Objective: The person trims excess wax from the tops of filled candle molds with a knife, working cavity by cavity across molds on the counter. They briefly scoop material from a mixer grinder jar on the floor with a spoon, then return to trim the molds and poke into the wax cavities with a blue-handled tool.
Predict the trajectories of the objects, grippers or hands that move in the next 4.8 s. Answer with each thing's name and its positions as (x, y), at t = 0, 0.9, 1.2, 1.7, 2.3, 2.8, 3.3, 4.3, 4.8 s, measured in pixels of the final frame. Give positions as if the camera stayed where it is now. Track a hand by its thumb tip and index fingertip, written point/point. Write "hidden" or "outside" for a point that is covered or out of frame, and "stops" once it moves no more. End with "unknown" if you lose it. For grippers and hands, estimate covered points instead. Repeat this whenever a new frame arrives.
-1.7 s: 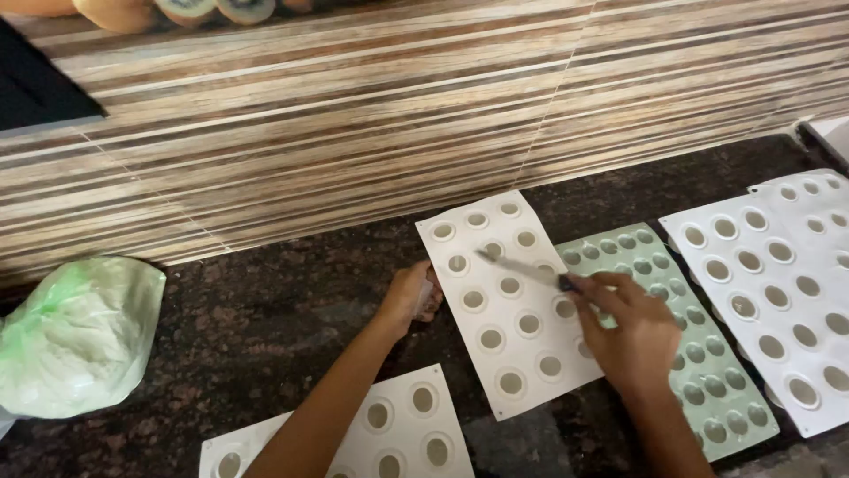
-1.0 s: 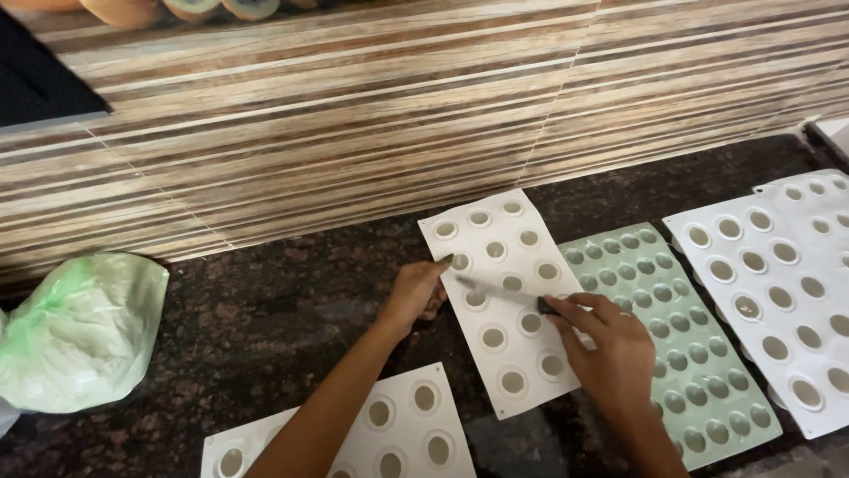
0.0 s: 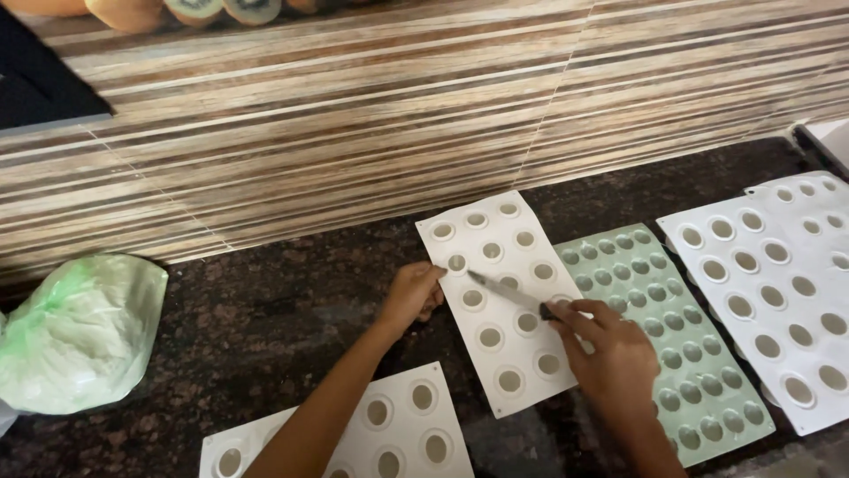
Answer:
blue-handled knife: (537, 308) (534, 310) (511, 327) (548, 346) (592, 447) (522, 408) (522, 408) (522, 408) (508, 409)
handful of wax scraps: hidden hidden hidden hidden (375, 276) (370, 269) (305, 286) (387, 313) (385, 310)
left hand: (442, 269)/(439, 289) (445, 266)/(443, 290) (434, 272)/(441, 291) (441, 279)/(437, 291) (380, 250)/(381, 262) (368, 232)/(372, 251) (300, 250)/(305, 267) (391, 261)/(408, 283) (391, 267)/(390, 288)
right hand: (556, 324)/(555, 304) (558, 326)/(554, 308) (525, 347)/(525, 325) (563, 370)/(578, 346) (618, 465)/(607, 442) (446, 332)/(427, 305) (433, 289)/(426, 279) (388, 314)/(376, 298) (522, 412)/(514, 389)

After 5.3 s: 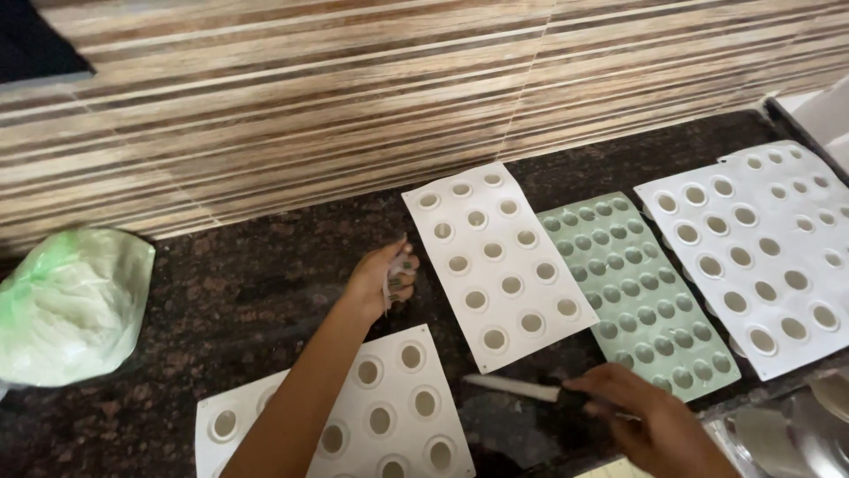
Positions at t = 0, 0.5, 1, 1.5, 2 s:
blue-handled knife: (557, 394) (566, 412) hidden hidden hidden
handful of wax scraps: (395, 274) (531, 310) outside outside hidden
left hand: (400, 236)/(404, 253) (555, 267)/(547, 290) outside outside unknown
right hand: (596, 413)/(569, 381) (633, 450)/(625, 419) outside unknown

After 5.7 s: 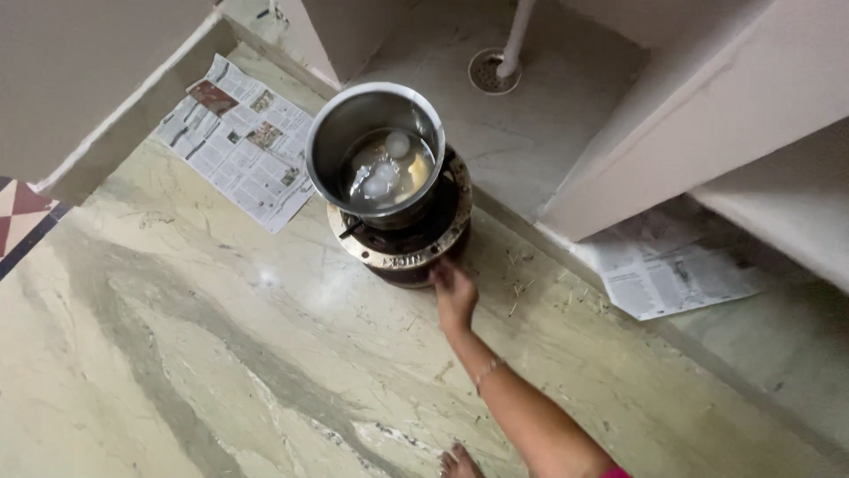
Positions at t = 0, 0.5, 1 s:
right hand: (431, 272)/(438, 258) outside outside

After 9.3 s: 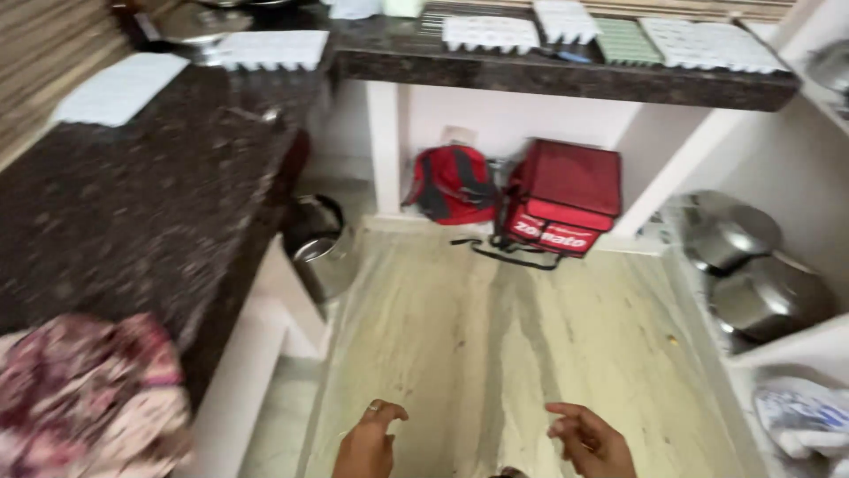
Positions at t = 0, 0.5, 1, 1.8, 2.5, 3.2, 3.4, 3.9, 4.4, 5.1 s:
blue-handled knife: (560, 54) (560, 54) (560, 54) (538, 69) (522, 40) (503, 26) (502, 24) (503, 20) (501, 24) (502, 31)
left hand: (376, 445)/(398, 418) (289, 236)/(292, 224) (417, 163)/(423, 146) (444, 57)/(447, 51) (506, 54)/(504, 58) (514, 79)/(511, 83) (516, 76)/(513, 79) (516, 77)/(508, 77) (517, 67)/(508, 67) (516, 76)/(508, 75)
right hand: (563, 427)/(555, 412) (505, 300)/(500, 301) (535, 172)/(529, 172) (550, 84)/(553, 79) (528, 65)/(531, 56) (502, 52)/(507, 48) (500, 51)/(507, 45) (500, 48)/(510, 40) (493, 55)/(508, 42) (498, 60)/(507, 49)

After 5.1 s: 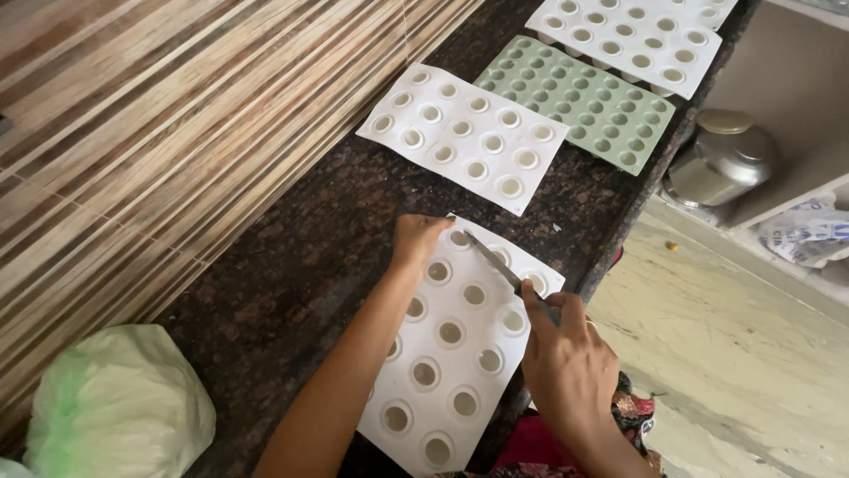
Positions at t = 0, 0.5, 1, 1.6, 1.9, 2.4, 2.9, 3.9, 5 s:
blue-handled knife: (517, 284) (516, 276) (511, 258) (508, 249) (512, 240) (515, 222) (545, 288) (521, 239) (519, 267)
left hand: (450, 223)/(438, 234) (444, 224)/(440, 231) (431, 231)/(432, 233) (423, 238)/(426, 244) (441, 251)/(437, 224) (422, 245)/(431, 233) (433, 250)/(432, 251) stops
right hand: (540, 328)/(527, 286) (548, 320)/(524, 281) (556, 288)/(521, 262) (553, 274)/(519, 248) (561, 260)/(526, 238) (572, 243)/(532, 222) (592, 297)/(551, 290) (577, 236)/(530, 230) (561, 278)/(529, 266)

